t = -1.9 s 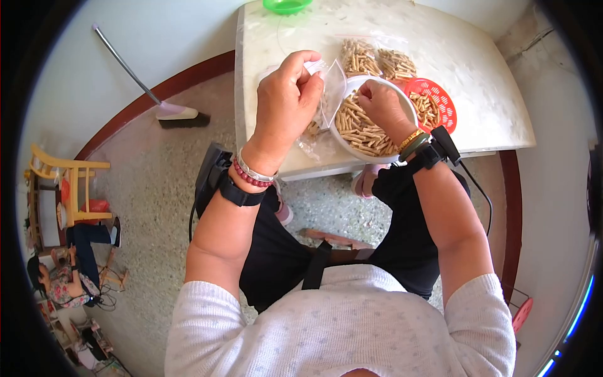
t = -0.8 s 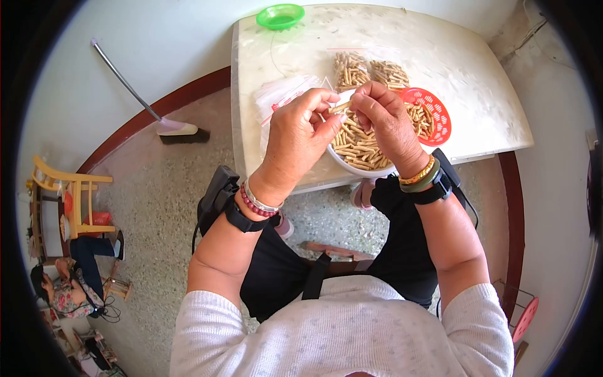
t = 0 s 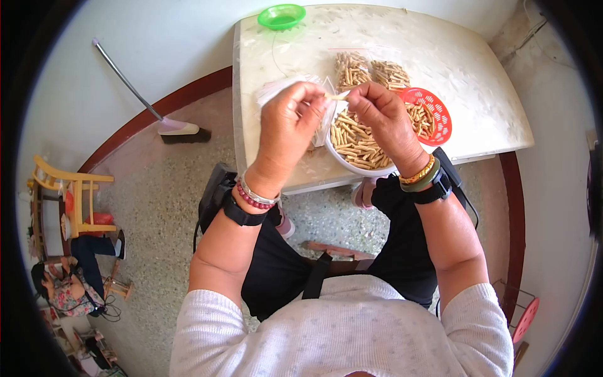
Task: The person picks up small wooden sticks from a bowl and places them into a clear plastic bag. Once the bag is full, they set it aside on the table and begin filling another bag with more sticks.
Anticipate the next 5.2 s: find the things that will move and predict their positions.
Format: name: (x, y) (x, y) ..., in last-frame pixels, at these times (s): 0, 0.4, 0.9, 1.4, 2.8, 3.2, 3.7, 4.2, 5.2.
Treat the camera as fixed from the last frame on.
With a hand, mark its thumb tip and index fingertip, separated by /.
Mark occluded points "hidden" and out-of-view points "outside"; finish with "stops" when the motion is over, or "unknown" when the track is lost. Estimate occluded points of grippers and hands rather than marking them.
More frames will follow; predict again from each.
clear plastic zip bag, partly filled: (320, 124) (321, 111) (310, 125) (311, 128) (316, 133) (312, 126) (315, 128) (312, 125) (311, 130)
small wooden stick: (338, 96) (341, 94) (314, 106) hidden hidden hidden hidden hidden hidden
left hand: (322, 97)/(318, 92) (324, 112)/(313, 93) (303, 104)/(305, 90) (305, 103)/(306, 90) (332, 107)/(332, 95) (319, 94)/(315, 91) (321, 91)/(316, 93) (315, 88)/(309, 86) (308, 108)/(307, 90)
right hand: (351, 98)/(349, 102) (354, 97)/(356, 92) (321, 112)/(317, 104) (354, 113)/(353, 111) (347, 107)/(347, 101) (357, 95)/(355, 87) (349, 107)/(353, 94) (349, 98)/(355, 93) (357, 124)/(356, 124)

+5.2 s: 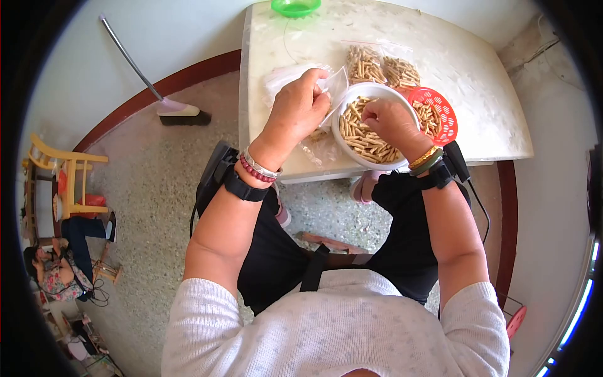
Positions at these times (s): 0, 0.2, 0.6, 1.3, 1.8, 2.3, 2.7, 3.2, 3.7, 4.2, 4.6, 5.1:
clear plastic zip bag, partly filled: (324, 118) (325, 118) (329, 113) (341, 88) (346, 81) (351, 83) (349, 83) (328, 105) (322, 106) (325, 106) (326, 99) (341, 73)
left hand: (324, 95)/(324, 77) (326, 96)/(325, 79) (329, 95)/(331, 77) (356, 92)/(346, 82) (350, 90)/(343, 86) (352, 91)/(345, 93) (347, 84)/(340, 90) (328, 94)/(326, 83) (316, 84)/(320, 71) (321, 87)/(324, 73) (333, 77)/(329, 65) (353, 94)/(352, 82)
right hand: (368, 117)/(367, 116) (359, 122)/(357, 119) (362, 111)/(363, 109) (376, 78)/(368, 73) (369, 83)/(364, 80) (369, 83)/(369, 87) (370, 84)/(367, 79) (369, 81)/(371, 79) (370, 79)/(369, 72) (350, 112)/(357, 110) (370, 83)/(360, 84) (376, 82)/(366, 78)

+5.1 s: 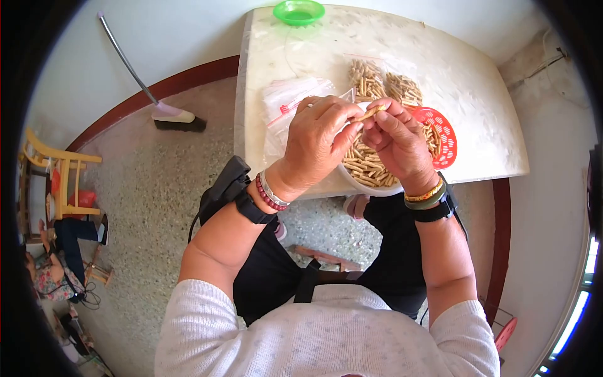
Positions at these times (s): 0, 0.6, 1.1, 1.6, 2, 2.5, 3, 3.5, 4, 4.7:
clear plastic zip bag, partly filled: (347, 100) (346, 99) (345, 101) (343, 100) (341, 101) (321, 127) (315, 128) stops
small wooden stick: (371, 113) (365, 108) (361, 114) (364, 118) (372, 115) (447, 119) hidden hidden hidden hidden
left hand: (358, 124)/(358, 112) (347, 110)/(345, 106) (344, 106)/(339, 108) (347, 107)/(343, 115) (357, 115)/(346, 127) (334, 107)/(335, 108) (321, 115)/(324, 111) (365, 229)/(372, 216) (392, 224)/(404, 214) (357, 191)/(357, 180)
right hand: (383, 112)/(373, 107) (375, 117)/(369, 101) (369, 120)/(363, 104) (361, 126)/(358, 114) (370, 123)/(368, 116) (445, 124)/(443, 125) (443, 128)/(442, 131) (443, 187)/(443, 187) (465, 198)/(461, 197) (407, 129)/(411, 121)

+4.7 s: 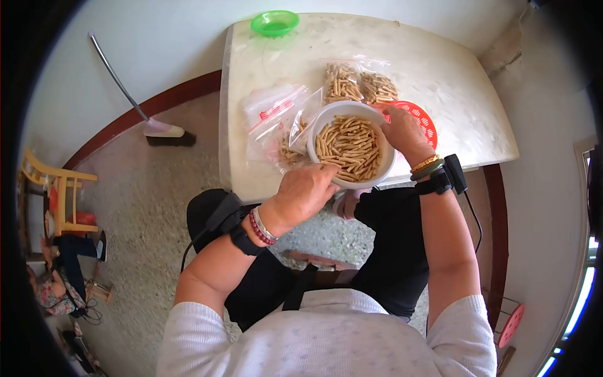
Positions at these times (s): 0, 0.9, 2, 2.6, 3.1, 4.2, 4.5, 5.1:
small wooden stick: hidden hidden hidden (350, 134) (343, 139) (310, 103) (302, 111) hidden
left hand: (333, 183)/(333, 173) (318, 182)/(319, 170) (334, 156)/(332, 155) (339, 143)/(342, 145) (338, 148)/(333, 144) (293, 120)/(285, 116) (287, 116)/(284, 116) (287, 118)/(286, 109)
right hand: (381, 122)/(385, 114) (382, 126)/(384, 119) (355, 134)/(355, 130) (358, 126)/(355, 127) (356, 133)/(350, 126) (321, 103)/(321, 99) (307, 110)/(312, 102) (312, 123)/(313, 118)

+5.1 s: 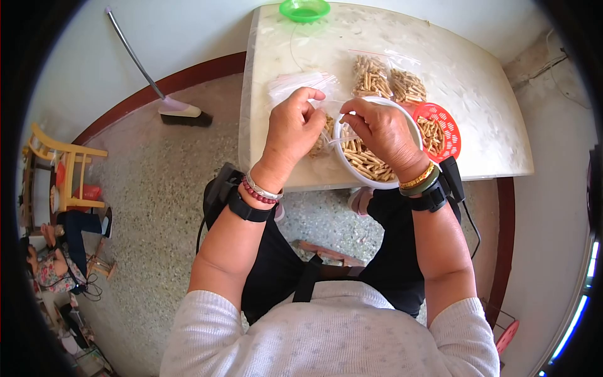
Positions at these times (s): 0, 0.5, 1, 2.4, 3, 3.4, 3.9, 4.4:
clear plastic zip bag, partly filled: (324, 130) (325, 134) (331, 128) (347, 108) (347, 108) (326, 125) (323, 122) (334, 121)
small wooden stick: hidden hidden hidden (375, 133) (378, 124) (339, 109) hidden hidden
left hand: (319, 109)/(319, 99) (322, 110)/(322, 99) (330, 105)/(322, 98) (366, 139)/(356, 137) (345, 114)/(333, 100) (320, 110)/(316, 101) (315, 105)/(315, 94) (329, 107)/(327, 90)
right hand: (346, 118)/(348, 112) (375, 103)/(369, 96) (380, 134)/(377, 129) (384, 136)/(375, 126) (390, 123)/(381, 117) (355, 111)/(351, 105) (371, 98)/(367, 88) (385, 131)/(383, 127)

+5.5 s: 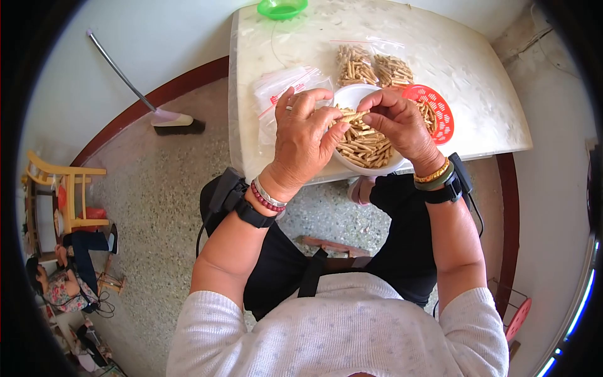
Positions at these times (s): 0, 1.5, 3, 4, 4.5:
clear plastic zip bag, partly filled: (318, 108) (307, 116) (314, 108) (314, 108) (303, 116)
small wooden stick: hidden hidden (370, 115) (348, 88) (316, 95)
left hand: (346, 124)/(337, 116) (301, 99)/(297, 87) (314, 99)/(313, 86) (308, 95)/(294, 86) (288, 97)/(285, 95)
right hand: (365, 116)/(359, 108) (368, 90)/(364, 84) (375, 118)/(374, 115) (355, 96)/(355, 89) (332, 98)/(331, 92)

